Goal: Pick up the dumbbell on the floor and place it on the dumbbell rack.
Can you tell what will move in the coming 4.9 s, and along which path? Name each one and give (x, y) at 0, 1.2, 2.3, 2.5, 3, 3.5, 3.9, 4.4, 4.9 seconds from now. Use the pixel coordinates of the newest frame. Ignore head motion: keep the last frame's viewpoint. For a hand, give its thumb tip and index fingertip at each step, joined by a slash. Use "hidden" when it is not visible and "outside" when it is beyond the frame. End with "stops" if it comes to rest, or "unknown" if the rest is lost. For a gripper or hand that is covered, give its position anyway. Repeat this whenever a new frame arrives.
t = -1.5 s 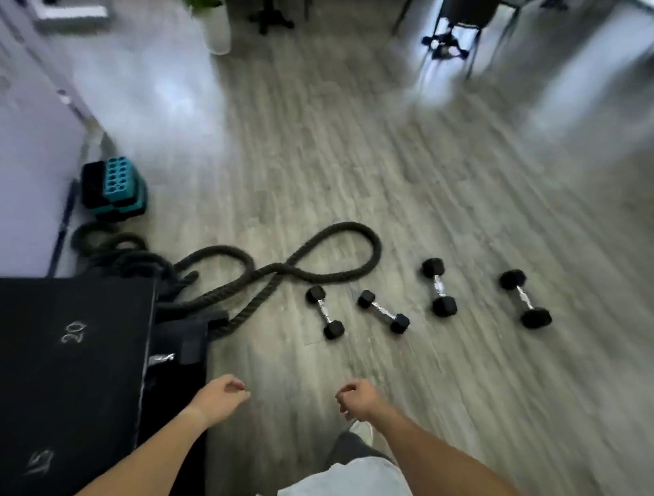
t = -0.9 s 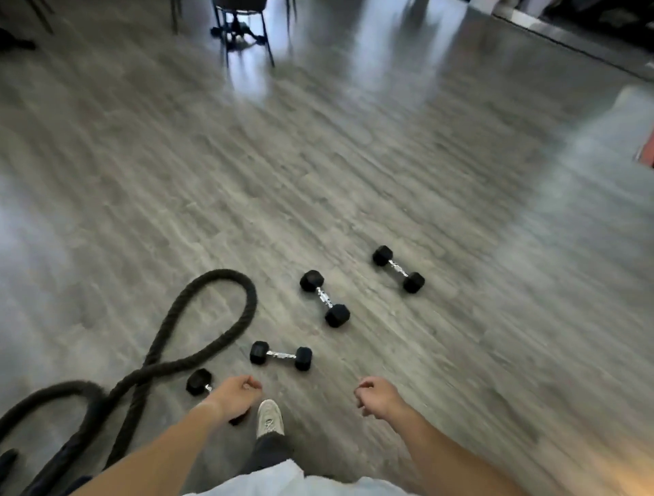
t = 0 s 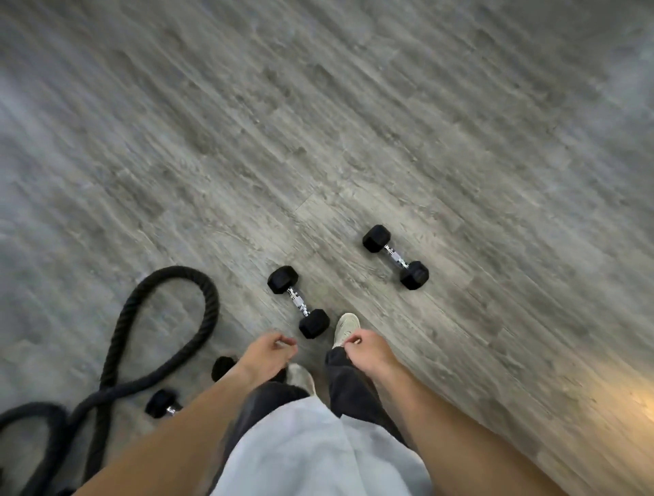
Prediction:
large black hex dumbbell: (298, 302) (308, 310) outside outside outside outside outside outside outside
left hand: (292, 354)/(290, 354) (301, 299)/(271, 291) outside outside outside outside outside outside outside
right hand: (347, 345)/(339, 349) (299, 315)/(304, 323) outside outside outside outside outside outside outside

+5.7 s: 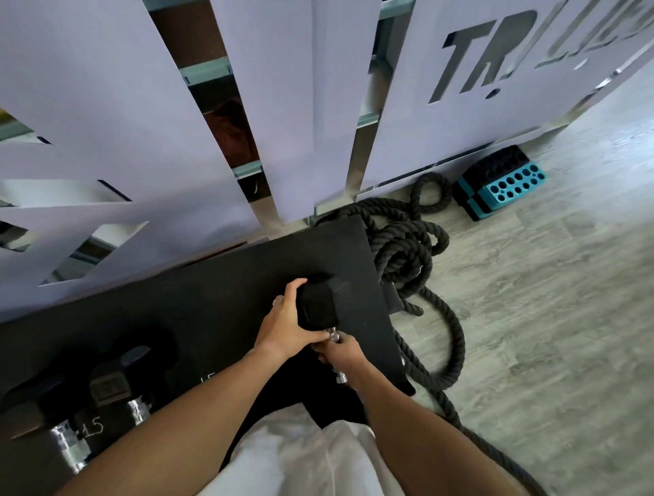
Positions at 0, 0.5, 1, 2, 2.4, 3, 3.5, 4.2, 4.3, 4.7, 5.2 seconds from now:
left hand: (330, 335)/(306, 278) (289, 412)/(292, 375) outside outside outside outside outside outside outside unknown
right hand: (315, 345)/(316, 349) (330, 428)/(340, 389) outside outside outside outside outside outside outside outside outside

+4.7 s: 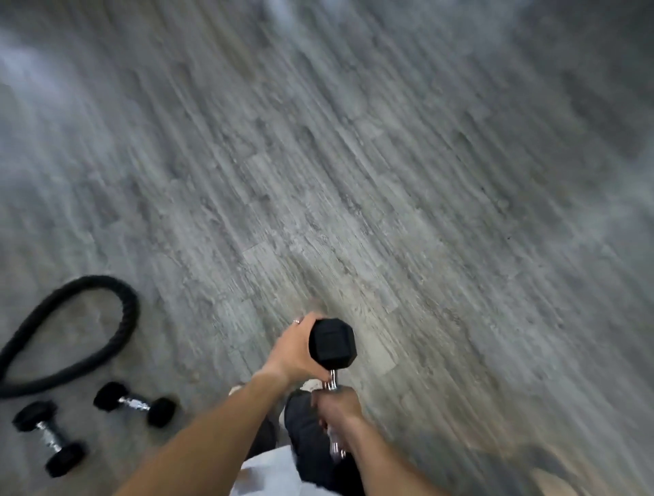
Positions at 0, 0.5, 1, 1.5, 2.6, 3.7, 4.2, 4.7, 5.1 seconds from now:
large black hex dumbbell: (335, 407) outside outside outside hidden outside outside outside outside
left hand: (330, 377)/(331, 326) outside/(157, 475) outside unknown
right hand: (313, 403)/(313, 408) outside outside outside unknown

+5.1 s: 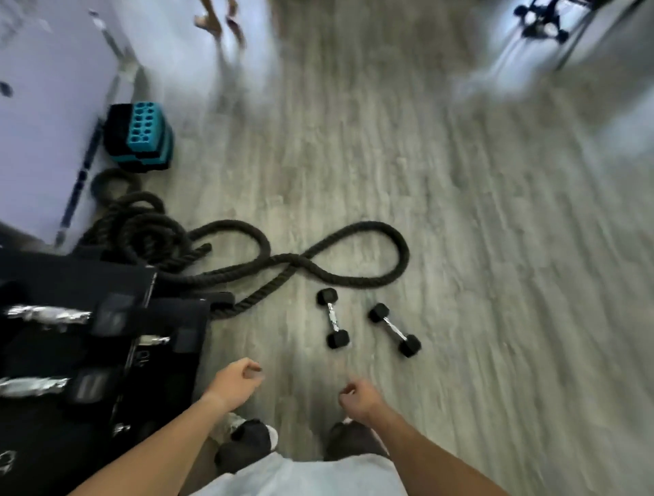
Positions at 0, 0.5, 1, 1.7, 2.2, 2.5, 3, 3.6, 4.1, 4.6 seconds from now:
small black hex dumbbell: (394, 329) (394, 329) (394, 329) (392, 326) (412, 302) (418, 277) (420, 357) outside outside outside
left hand: (263, 381)/(261, 376) (377, 363)/(377, 358) (387, 327)/(389, 325) (383, 322)/(382, 323) (393, 302)/(388, 303) (409, 270)/(380, 266) (403, 340)/(360, 343) outside outside outside
right hand: (344, 403)/(344, 410) (437, 378)/(435, 377) (408, 334)/(404, 333) (385, 327)/(385, 325) (399, 307)/(400, 306) (402, 288)/(399, 291) (404, 372)/(405, 373) outside outside outside

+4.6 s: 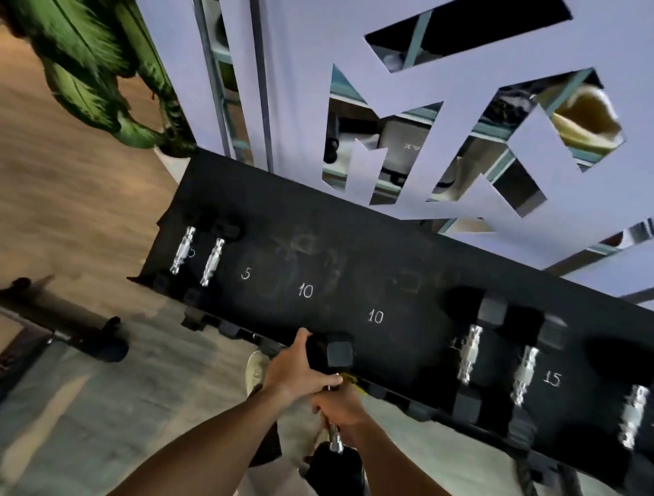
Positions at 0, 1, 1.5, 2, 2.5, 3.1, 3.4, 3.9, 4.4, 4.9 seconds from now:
small black hex dumbbell: (334, 409) (301, 287) stops
left hand: (344, 379)/(317, 344) (309, 262)/(312, 232) (305, 269)/(314, 238) (296, 313)/(291, 302) outside outside outside outside outside outside
right hand: (316, 410)/(318, 406) (290, 274)/(302, 272) (290, 280)/(300, 277) (307, 397)/(306, 385) outside outside outside outside outside outside

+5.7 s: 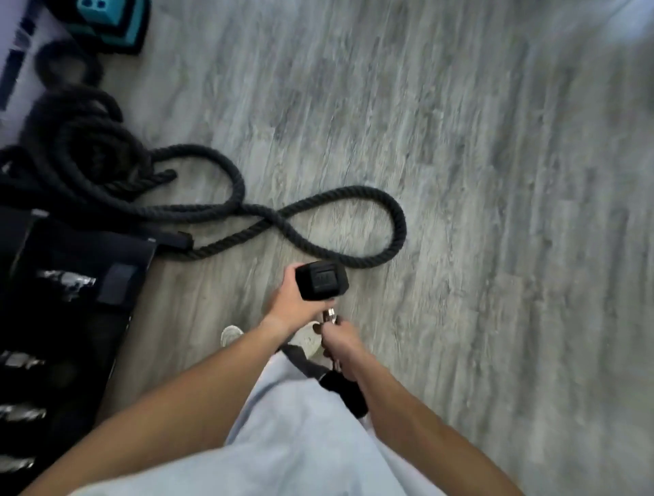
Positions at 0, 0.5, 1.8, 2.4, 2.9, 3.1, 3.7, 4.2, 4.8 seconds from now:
small black hex dumbbell: (333, 337) (296, 412) outside outside outside outside outside outside outside
left hand: (333, 307)/(309, 273) (283, 382)/(244, 353) outside outside outside outside outside outside outside
right hand: (319, 329)/(315, 326) (282, 404)/(281, 407) outside outside outside outside outside outside outside

